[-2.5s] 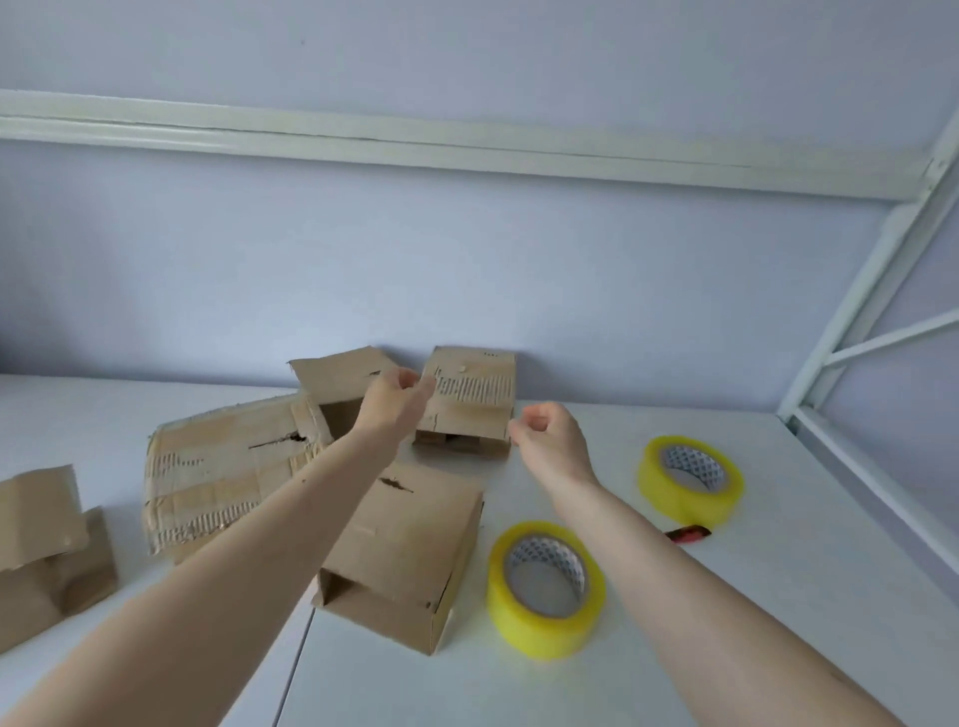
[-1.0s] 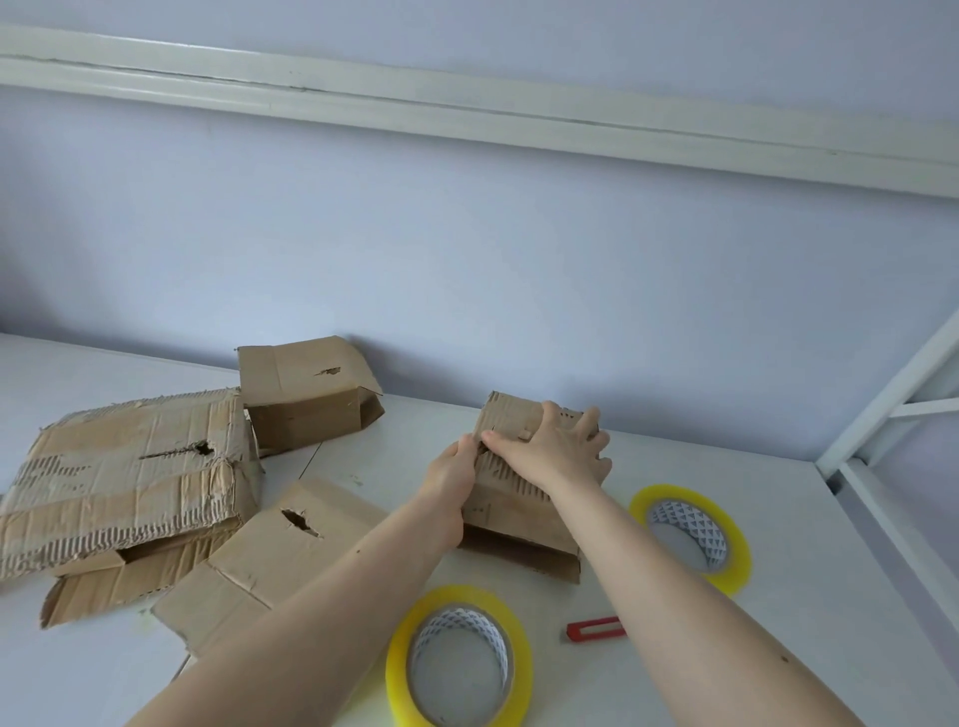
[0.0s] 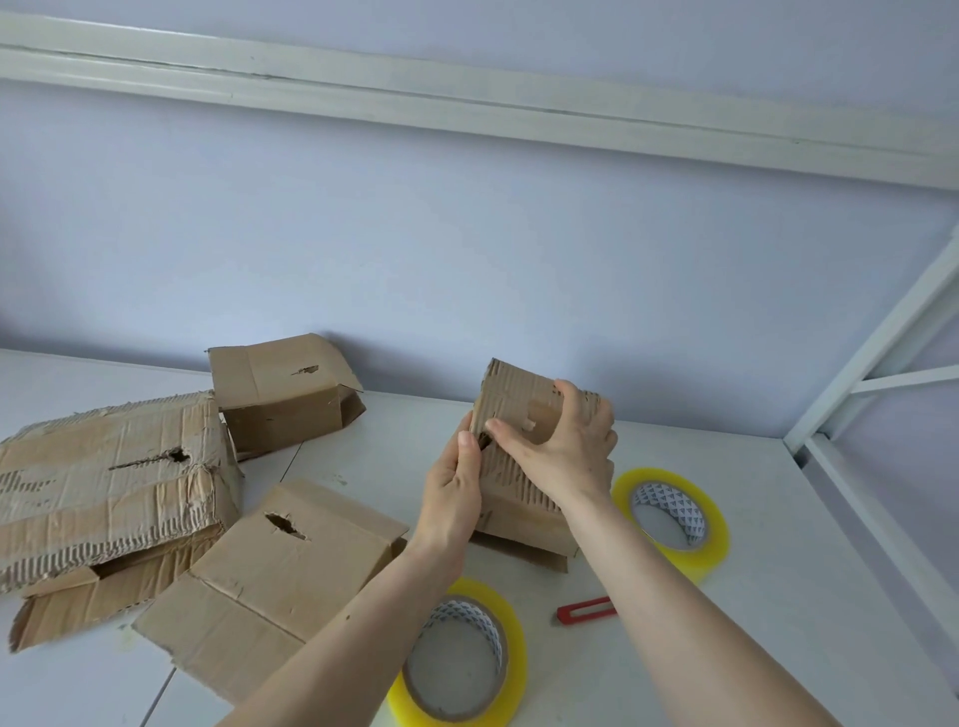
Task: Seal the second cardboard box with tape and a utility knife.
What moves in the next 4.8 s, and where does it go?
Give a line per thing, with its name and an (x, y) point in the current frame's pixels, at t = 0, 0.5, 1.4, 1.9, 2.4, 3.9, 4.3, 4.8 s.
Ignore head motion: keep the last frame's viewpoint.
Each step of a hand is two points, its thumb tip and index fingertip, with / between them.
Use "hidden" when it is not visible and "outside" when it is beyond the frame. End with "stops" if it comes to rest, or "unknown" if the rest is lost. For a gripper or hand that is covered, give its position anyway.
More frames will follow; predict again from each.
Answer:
small cardboard box with exposed corrugation: (530, 457) (525, 458) (521, 469) (524, 465) (522, 472) stops
yellow tape roll: (456, 657) (456, 657) (456, 657) (456, 657) (456, 657) (456, 657) (456, 657) (479, 639)
left hand: (469, 432)/(492, 413) (471, 414)/(467, 396) (471, 450)/(469, 411) (506, 461)/(471, 408) (470, 449)/(460, 418) (464, 413)/(434, 402) (425, 426)/(412, 415) (398, 431)/(421, 447)
right hand: (489, 420)/(556, 380) (487, 434)/(538, 369) (488, 475)/(546, 387) (511, 440)/(549, 385) (483, 451)/(548, 390) (570, 458)/(574, 458) (456, 616)/(484, 572) (493, 597)/(498, 573)

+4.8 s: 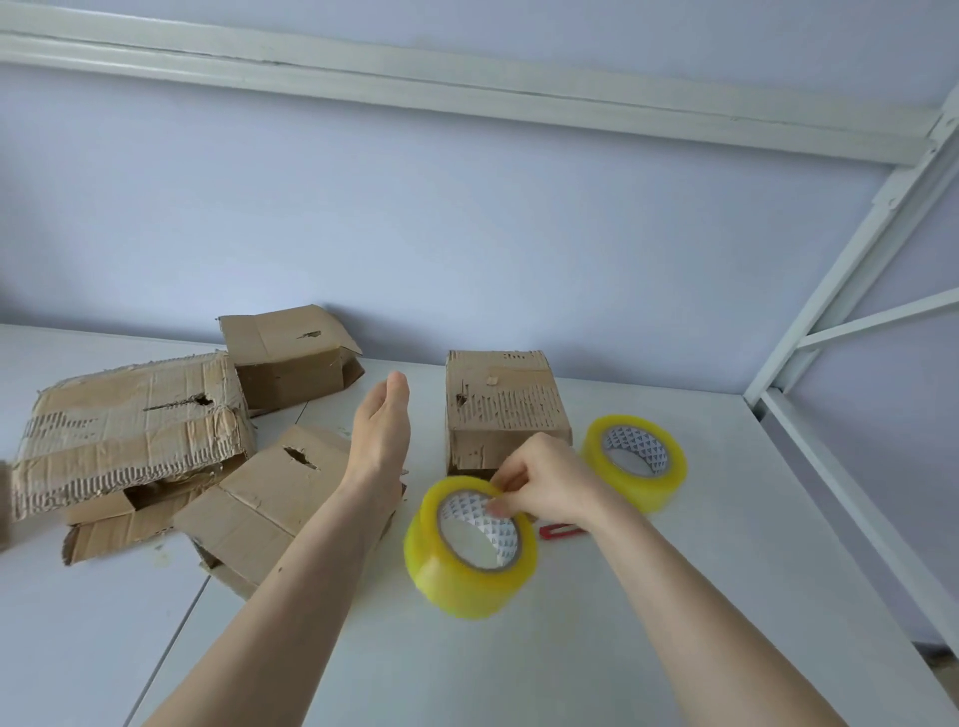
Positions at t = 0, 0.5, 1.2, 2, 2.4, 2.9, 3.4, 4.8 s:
yellow tape roll: (470, 546) (492, 413) (462, 371) (479, 385) (486, 474) (472, 510) (482, 511) (493, 517)
left hand: (398, 372)/(418, 386) (408, 357)/(457, 394) (428, 357)/(453, 368) (504, 329)/(474, 356) (510, 421)/(491, 422) (487, 437)/(494, 472) (491, 433)/(492, 468) (502, 453)/(450, 451)
right hand: (482, 511)/(486, 495) (520, 411)/(528, 402) (516, 373)/(517, 357) (492, 285)/(497, 297) (476, 328)/(480, 342) (469, 337)/(469, 346) (464, 342)/(467, 350) (451, 379)/(454, 355)

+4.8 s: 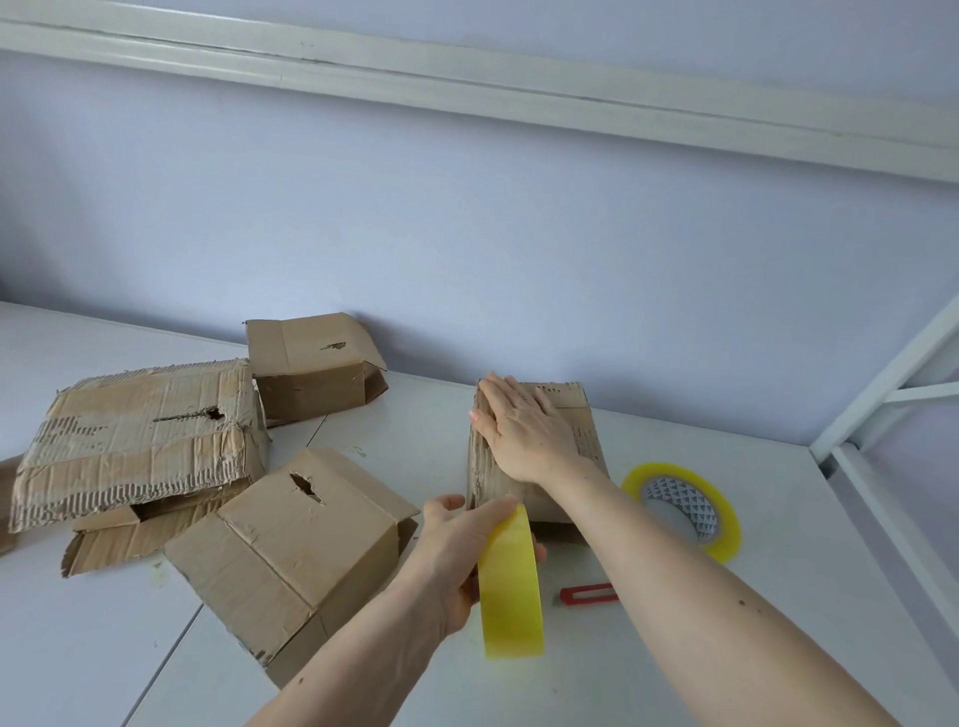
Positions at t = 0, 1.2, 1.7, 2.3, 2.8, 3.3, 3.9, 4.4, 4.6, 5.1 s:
yellow tape roll: (509, 580) (508, 578) (516, 581) (512, 579) (494, 596) (493, 606) (497, 588) (500, 582) (501, 573) (502, 611)
red utility knife: (595, 594) (597, 502) (554, 494) (588, 459) (516, 455) (505, 471) (516, 472) (518, 509) (567, 526) (601, 559)
left hand: (525, 505)/(468, 493) (543, 525)/(495, 507) (543, 533)/(515, 511) (538, 534)/(520, 515) (523, 557)/(512, 530) (520, 575)/(509, 539) (533, 568)/(512, 515) (546, 559)/(494, 485) (565, 587)/(489, 482) (518, 536)/(509, 508)
right hand: (476, 408)/(483, 379) (596, 514)/(604, 515) (553, 478)/(541, 480) (575, 470)/(568, 449) (480, 479)/(495, 435) (481, 507)/(479, 445) (524, 457)/(522, 482) (510, 496)/(561, 530) (516, 499)/(517, 508) (534, 527)/(524, 510)

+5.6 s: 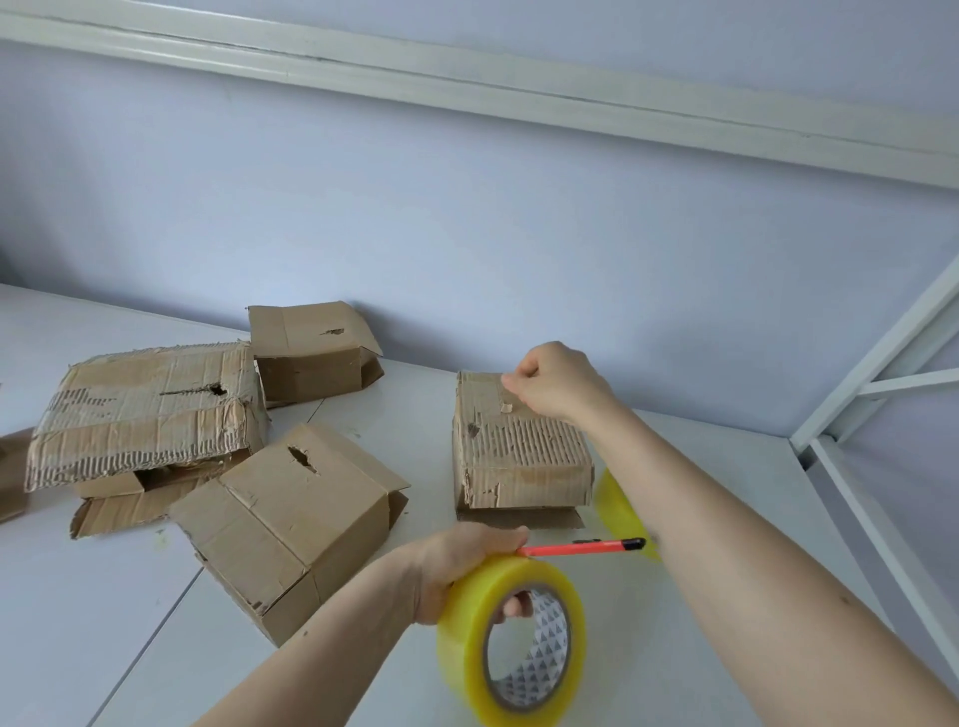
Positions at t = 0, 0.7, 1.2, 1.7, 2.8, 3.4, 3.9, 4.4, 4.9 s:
small cardboard box with exposed corrugation: (518, 445) (518, 445) (518, 445) (518, 445) (518, 445) (518, 445) (518, 445) (541, 428) (541, 426)
yellow tape roll: (512, 642) (480, 629) stops
red utility knife: (581, 547) (464, 523) stops
left hand: (529, 532)/(533, 583) (418, 423)/(424, 433) (464, 401)/(481, 387) (471, 395)/(486, 398) (499, 383)/(497, 381) (493, 384)/(495, 383) (492, 382)/(483, 370) (500, 374)/(487, 357) (496, 379)/(497, 358)
right hand: (510, 375)/(518, 393) (457, 389)/(467, 370) (489, 362)/(493, 375) (481, 392)/(499, 370) (493, 378)/(498, 359) (480, 425)/(498, 380) (502, 484)/(516, 378) (527, 523)/(514, 391) (526, 493)/(514, 391)

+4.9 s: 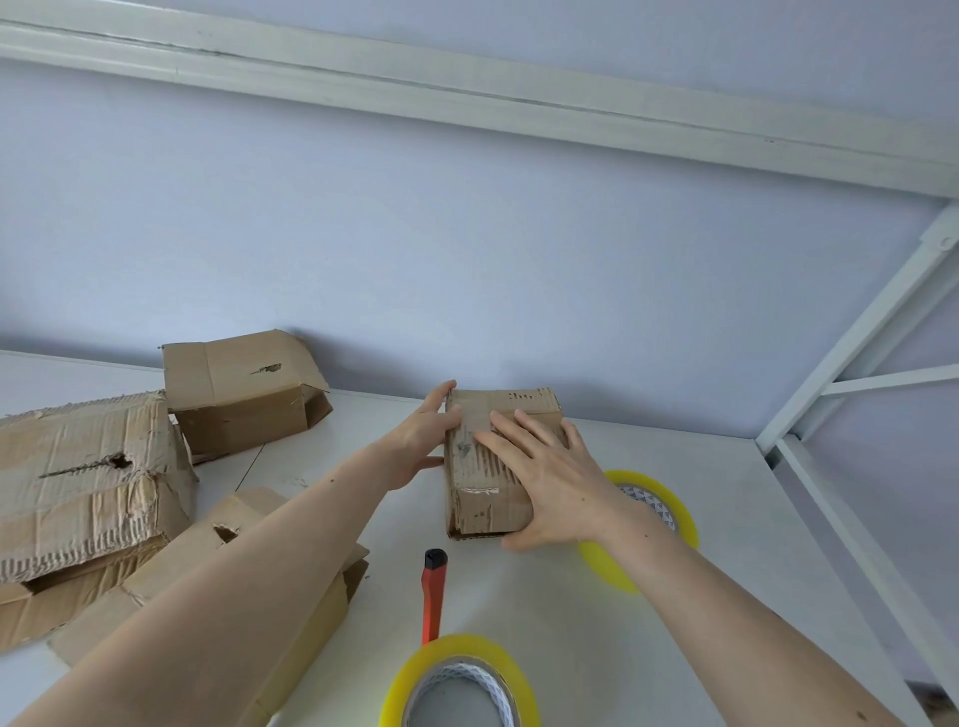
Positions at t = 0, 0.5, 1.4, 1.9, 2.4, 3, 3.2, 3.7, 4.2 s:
small cardboard box with exposed corrugation: (511, 462) (509, 460) (505, 461) (500, 468) (501, 471) (500, 474) (500, 480) (500, 488) (501, 492)
left hand: (458, 408)/(458, 382) (460, 403)/(463, 389) (466, 386)/(484, 422) (463, 398)/(464, 377) (462, 398)/(469, 393) (460, 398)/(460, 397) (451, 400)/(462, 440) (452, 409)/(452, 435) (405, 377)/(391, 373)
right hand: (500, 538)/(479, 423) (497, 534)/(480, 423) (476, 527)/(473, 443) (487, 514)/(513, 368) (499, 515)/(488, 380) (495, 515)/(496, 391) (492, 516)/(490, 411) (469, 496)/(474, 417) (444, 588)/(446, 603)

